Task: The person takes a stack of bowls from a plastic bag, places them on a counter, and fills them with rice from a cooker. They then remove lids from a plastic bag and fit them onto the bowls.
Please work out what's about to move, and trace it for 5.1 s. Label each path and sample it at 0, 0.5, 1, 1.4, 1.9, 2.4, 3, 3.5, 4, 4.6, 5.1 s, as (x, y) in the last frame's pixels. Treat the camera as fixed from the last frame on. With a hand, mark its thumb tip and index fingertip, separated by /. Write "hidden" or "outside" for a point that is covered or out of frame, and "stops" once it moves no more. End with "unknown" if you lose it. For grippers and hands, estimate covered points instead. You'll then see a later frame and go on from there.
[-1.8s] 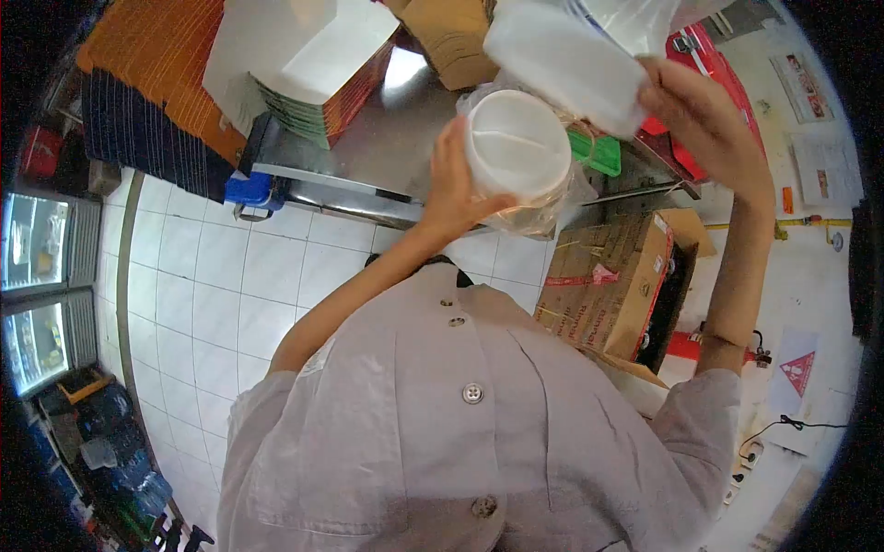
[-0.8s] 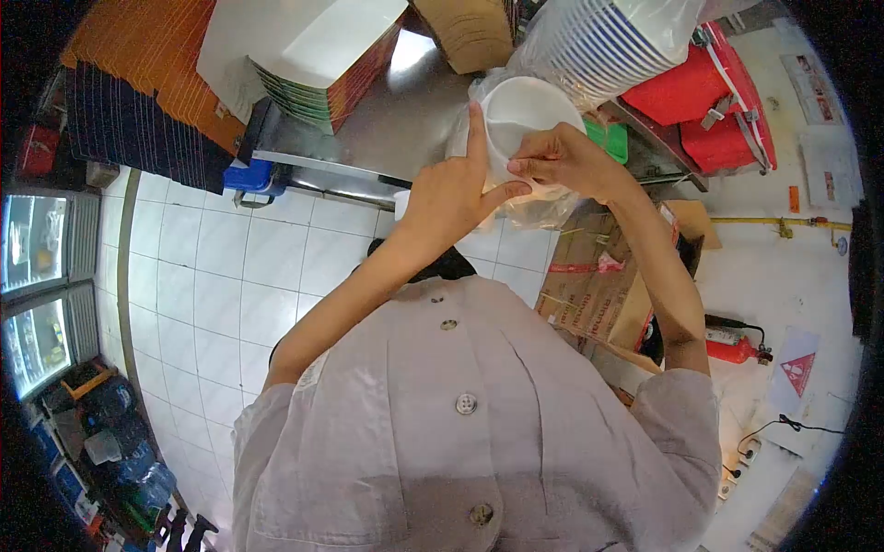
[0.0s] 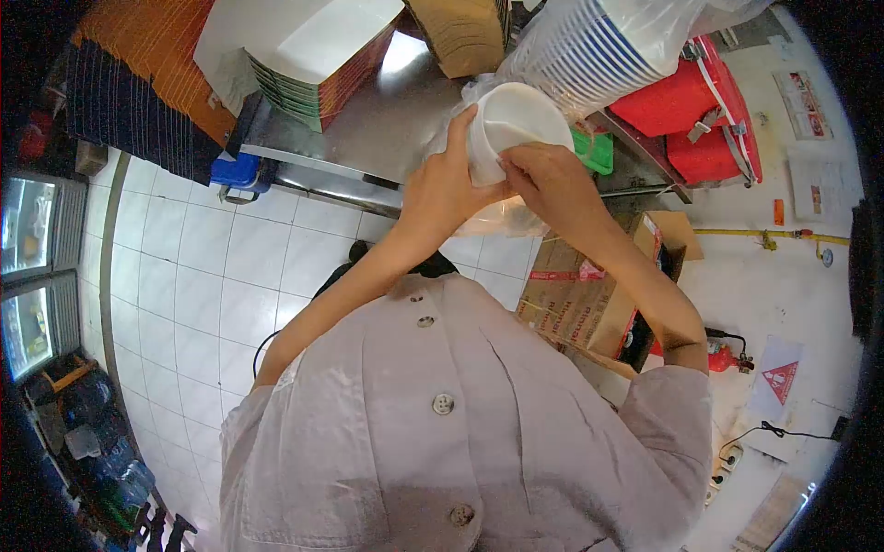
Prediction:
white divided plastic lid: (490, 218) (436, 243) (375, 272) (427, 236) (442, 236) (411, 305) (361, 266) (332, 264) (403, 237) (428, 245) (425, 232)
white divided plastic lid: (519, 134) (523, 193) (433, 251) (470, 223) (485, 215) (465, 297) (416, 236) (390, 253) (463, 247) (493, 253) (493, 247)
white divided plastic lid: hidden (522, 132) (518, 135) (516, 135) (509, 138) (505, 230) (399, 159) (427, 218) (506, 223) (531, 222) (533, 216)
white divided plastic lid: hidden hidden hidden hidden hidden (524, 143) (515, 137) (514, 136) (520, 135) (522, 130) (624, 109)
left hand: (517, 189)/(469, 110) (472, 220)/(430, 108) (445, 222)/(434, 181) (507, 193)/(461, 104) (511, 186)/(461, 108) (480, 269)/(479, 228) (392, 182)/(369, 188) (448, 193)/(389, 200) (488, 176)/(479, 174) (505, 168)/(503, 174) (495, 176)/(490, 164)
right hand: (512, 173)/(508, 166) (561, 187)/(549, 167) (493, 171)/(499, 165) (501, 173)/(499, 176) (525, 149)/(529, 141) (507, 244)/(503, 235) (498, 180)/(508, 177) (499, 171)/(511, 175) (502, 171)/(508, 164) (510, 162)/(518, 157) (648, 108)/(648, 96)

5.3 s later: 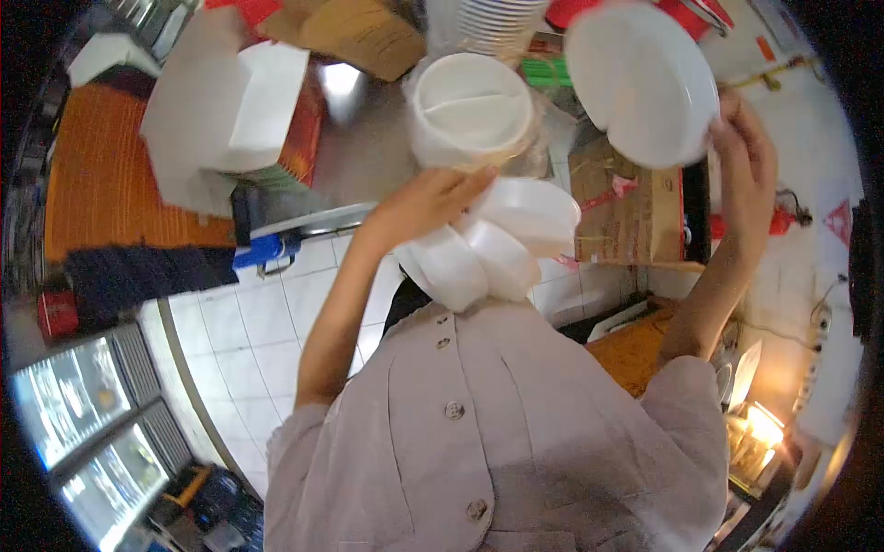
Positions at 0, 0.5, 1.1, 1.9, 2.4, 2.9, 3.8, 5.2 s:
white divided plastic lid: (442, 269) (536, 336) (524, 518) outside outside outside outside outside
white divided plastic lid: (500, 258) (530, 330) (489, 504) (580, 543) outside outside outside outside
white divided plastic lid: (532, 214) (583, 329) (511, 538) outside outside outside outside outside
white divided plastic lid: (641, 86) (593, 429) outside outside (622, 542) stops
left hand: (491, 175)/(470, 208) (592, 316)/(556, 308) (526, 541)/(527, 520) outside outside outside outside outside
right hand: (708, 118)/(694, 108) (637, 460)/(603, 444) outside outside (625, 549)/(629, 547) outside outside outside

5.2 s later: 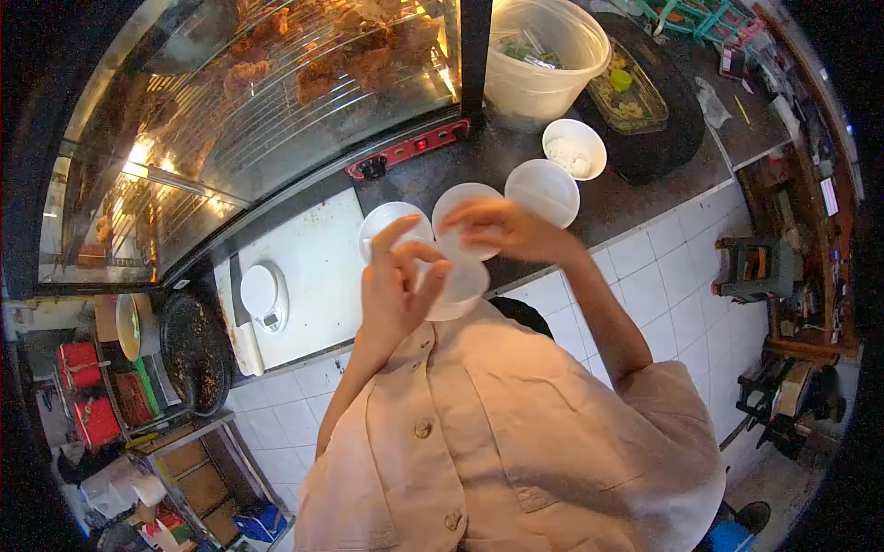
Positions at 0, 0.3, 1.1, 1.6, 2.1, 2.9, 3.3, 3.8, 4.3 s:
white divided plastic lid: (450, 287) (493, 230) (574, 146) (576, 147) (576, 147) (576, 147) (575, 145) (574, 147) (579, 136)
white divided plastic lid: (541, 195) (541, 195) (541, 195) (548, 198) (561, 211) (555, 208) (546, 207) stops
white divided plastic lid: (394, 235) (394, 235) (395, 238) (395, 230) (395, 217) stops
left hand: (437, 261)/(401, 219) (449, 217)/(401, 166) (398, 250)/(388, 232) (416, 248)/(416, 237) (419, 213)/(418, 190) (474, 235)/(493, 207) (477, 232)/(487, 205) (377, 264)/(371, 247) (328, 278)/(333, 265)
right hand: (472, 238)/(459, 223) (496, 233)/(498, 219) (568, 152)/(565, 144) (542, 211)/(541, 197) (532, 209)/(531, 196) (526, 206)/(523, 188) (567, 155)/(563, 136) (563, 163)/(560, 133) (457, 166)/(447, 162)

